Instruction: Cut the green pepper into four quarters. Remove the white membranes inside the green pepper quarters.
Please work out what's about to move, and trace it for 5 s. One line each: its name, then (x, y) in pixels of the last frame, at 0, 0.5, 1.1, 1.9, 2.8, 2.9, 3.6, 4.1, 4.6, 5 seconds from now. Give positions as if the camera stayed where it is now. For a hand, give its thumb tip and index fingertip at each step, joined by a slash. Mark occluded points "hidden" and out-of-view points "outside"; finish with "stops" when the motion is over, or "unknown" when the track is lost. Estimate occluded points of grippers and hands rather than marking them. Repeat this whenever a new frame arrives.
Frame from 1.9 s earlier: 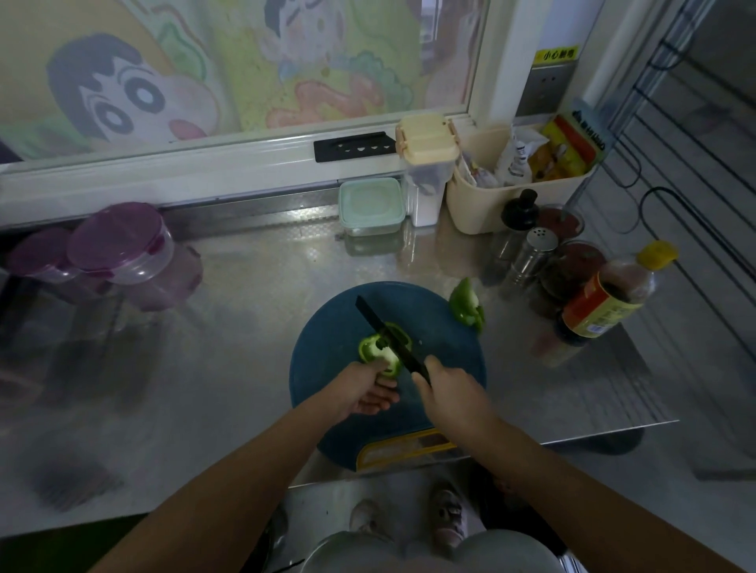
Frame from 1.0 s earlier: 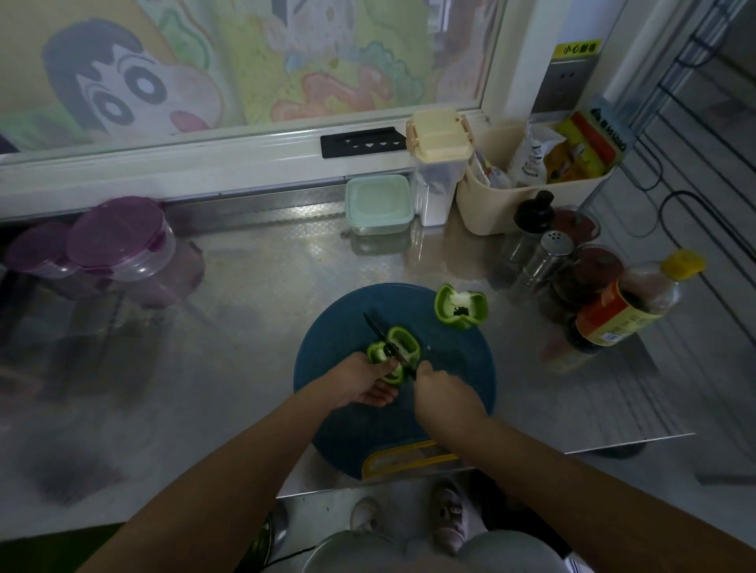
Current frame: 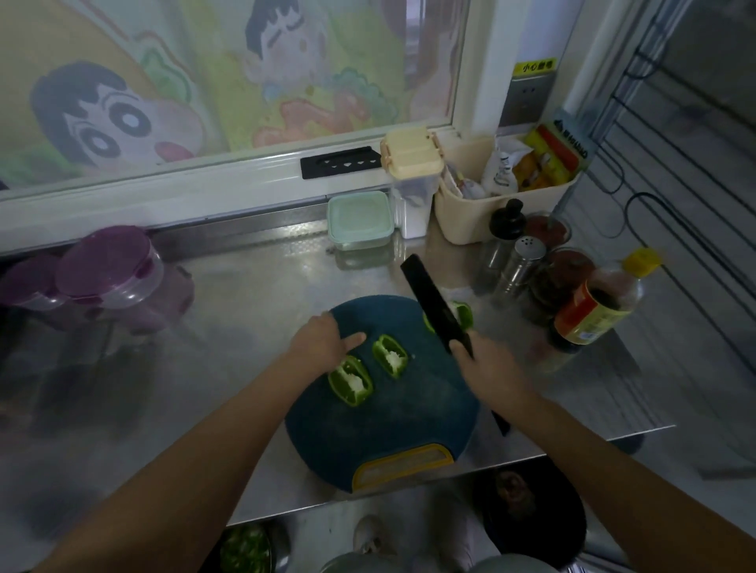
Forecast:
black kitchen knife: (437, 307) (482, 328) (437, 332) (442, 335) (427, 335) (424, 332) (429, 339) (447, 306) (470, 309) (454, 305)
green pepper piece: (456, 317) (451, 317) (432, 347) (433, 348) (433, 345) (429, 347) (371, 310) (359, 315) (355, 321) (355, 321)
left hand: (363, 334)/(332, 322) (447, 309)/(436, 298) (426, 342)/(412, 339) (433, 338)/(418, 354) (432, 341)/(418, 344) (427, 341)/(416, 346) (370, 307)/(363, 297) (354, 323)/(345, 300) (430, 366)/(433, 336) (433, 373)/(421, 371)
right hand: (452, 339)/(459, 351) (505, 349)/(507, 363) (464, 353)/(471, 362) (466, 368)/(473, 373) (452, 373)/(457, 360) (450, 378)/(461, 352) (448, 375)/(455, 390) (459, 324)/(480, 345) (487, 337)/(500, 330) (462, 325)/(471, 309)

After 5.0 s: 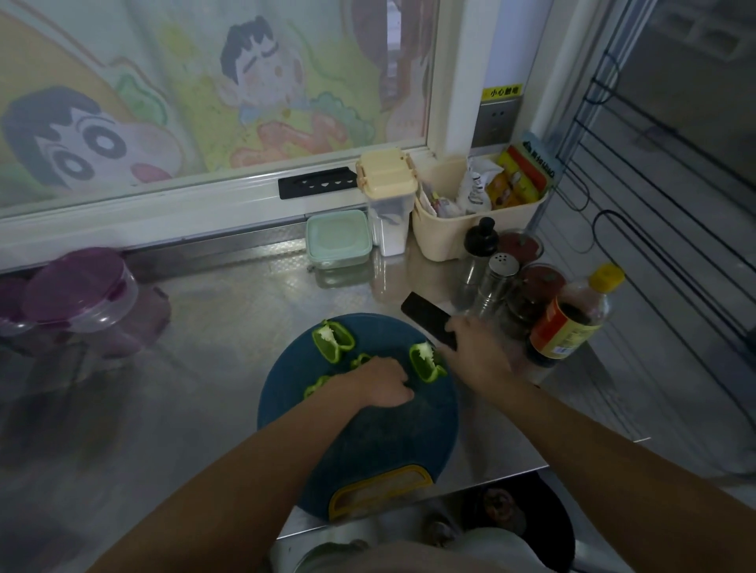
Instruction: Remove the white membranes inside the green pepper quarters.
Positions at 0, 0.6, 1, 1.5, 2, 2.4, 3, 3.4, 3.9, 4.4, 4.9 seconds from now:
black kitchen knife: (435, 321) (447, 331) stops
green pepper piece: (426, 362) (430, 363) (522, 379) (677, 499) (671, 520) (638, 495) (628, 504) (636, 512) (621, 509) (610, 497) (597, 495)
left hand: (410, 392)/(400, 390) (406, 380)/(410, 365) (517, 344)/(529, 350) (694, 459)/(711, 485) (714, 500)/(702, 528) (666, 478)/(661, 490) (643, 484)/(659, 500) (653, 498)/(655, 513) (636, 488)/(642, 513) (616, 470)/(624, 496) (605, 474)/(604, 465)
right hand: (439, 343)/(448, 326) (430, 361)/(428, 346) (526, 349)/(518, 341) (718, 494)/(697, 484) (734, 529)/(717, 510) (690, 540)/(669, 529) (632, 495)/(655, 524) (648, 496)/(637, 498) (651, 495)/(643, 524) (635, 483)/(621, 484) (647, 540)/(637, 524)

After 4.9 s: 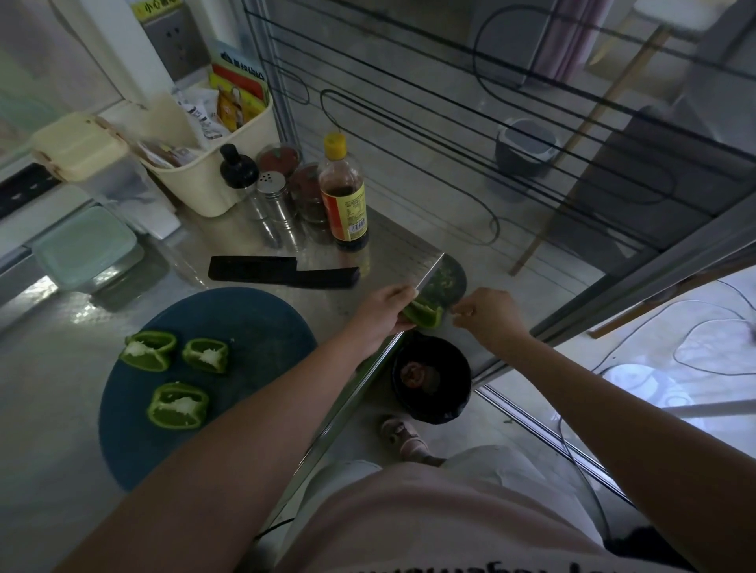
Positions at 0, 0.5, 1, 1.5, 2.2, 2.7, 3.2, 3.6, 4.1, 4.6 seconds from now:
green pepper piece: (423, 312) (433, 307) (432, 296) (434, 296) (425, 302) (424, 296) (433, 308) (436, 304) (425, 305) (428, 296)
left hand: (414, 293)/(416, 289) (428, 290)/(427, 285) (428, 275)/(428, 275) (427, 274)/(429, 276) (411, 282)/(413, 281) (407, 279)/(417, 294) (425, 279)/(428, 292) (429, 287)/(431, 292) (422, 293)/(430, 283) (420, 293)/(432, 273)
right hand: (459, 316)/(453, 311) (451, 288)/(448, 295) (441, 295)/(441, 290) (453, 289)/(436, 288) (458, 300)/(459, 299) (473, 306)/(470, 313) (425, 286)/(425, 281) (436, 281)/(439, 293) (455, 304)/(458, 303) (479, 306)/(478, 308)

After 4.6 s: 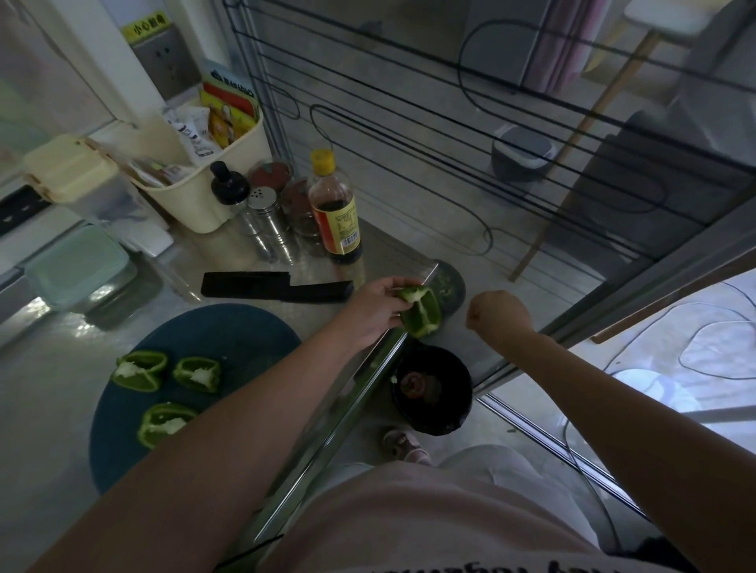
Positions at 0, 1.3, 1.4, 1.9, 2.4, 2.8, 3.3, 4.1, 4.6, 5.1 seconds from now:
green pepper piece: (197, 375) (197, 375) (197, 375) (197, 375) (197, 375) (197, 375) (208, 372) (222, 348) (273, 311) (320, 274)
green pepper piece: (421, 311) (400, 320) (397, 320) (345, 311) (201, 332) (191, 338) stops
left hand: (412, 307)/(424, 287) (392, 316)/(389, 299) (391, 318)/(388, 300) (334, 308)/(332, 294) (183, 332)/(175, 329) (170, 362)/(154, 342) (224, 395)/(198, 363) (224, 350)/(209, 315) (278, 337)/(280, 305) (336, 299)/(333, 291)
right hand: (475, 318)/(474, 320) (445, 323)/(448, 322) (456, 329)/(454, 327) (423, 296)/(434, 300) (265, 301)/(264, 303) (249, 321)/(237, 324) (225, 334)/(217, 336) (238, 363)/(241, 350) (279, 327)/(297, 316) (336, 286)/(340, 290)

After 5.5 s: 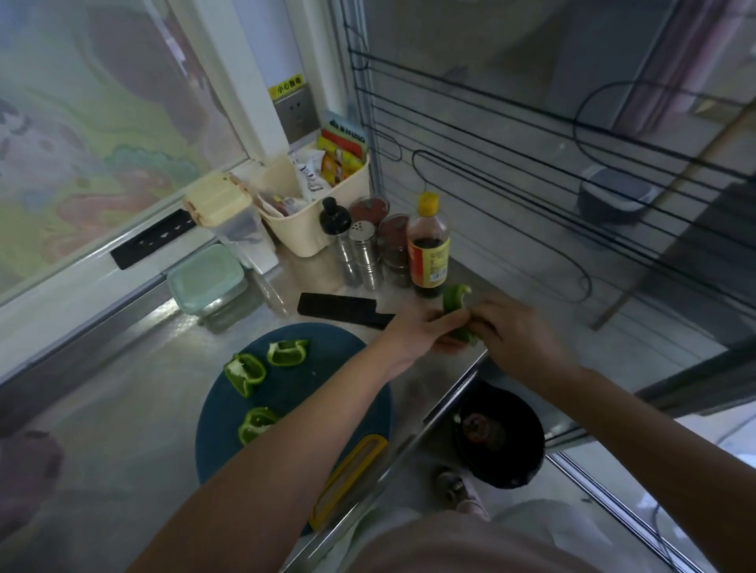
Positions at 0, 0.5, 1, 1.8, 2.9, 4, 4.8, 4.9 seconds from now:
green pepper piece: (458, 310) (484, 346) (494, 337) (488, 340) (512, 321) (510, 352) (516, 376) (518, 377)
left hand: (465, 315)/(469, 323) (488, 371)/(491, 344) (497, 361)/(507, 330) (491, 364)/(503, 340) (515, 346)/(526, 328) (506, 365)/(520, 358) (501, 379)/(512, 372) (501, 381)/(515, 372)
right hand: (470, 320)/(464, 324) (541, 378)/(536, 372) (553, 375)/(544, 378) (534, 360)/(532, 354) (523, 320)/(514, 324) (516, 351)/(519, 341) (523, 378)/(512, 372) (528, 377)/(520, 378)

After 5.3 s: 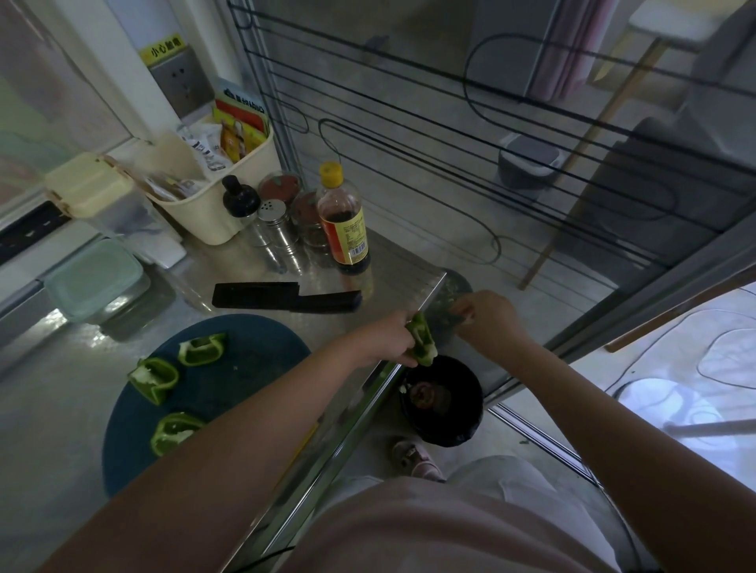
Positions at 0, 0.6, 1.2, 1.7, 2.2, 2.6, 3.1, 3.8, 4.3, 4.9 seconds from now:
green pepper piece: (422, 338) (425, 331) (442, 334) (429, 312) (441, 293) (433, 290) (433, 287) (413, 286) (408, 300) (347, 312)
left hand: (410, 349)/(422, 325) (421, 339)/(438, 328) (433, 343)/(443, 326) (422, 321)/(433, 294) (437, 304)/(447, 279) (428, 291)/(436, 267) (423, 285)/(432, 256) (411, 291)/(426, 291) (405, 305)/(419, 303) (340, 316)/(350, 300)
right hand: (467, 323)/(455, 314) (451, 307)/(449, 307) (437, 307)/(428, 305) (437, 336)/(435, 319) (438, 313)/(455, 312) (441, 304)/(461, 313) (464, 292)/(462, 296) (489, 318)/(461, 317) (483, 307)/(467, 303) (411, 286)/(421, 293)

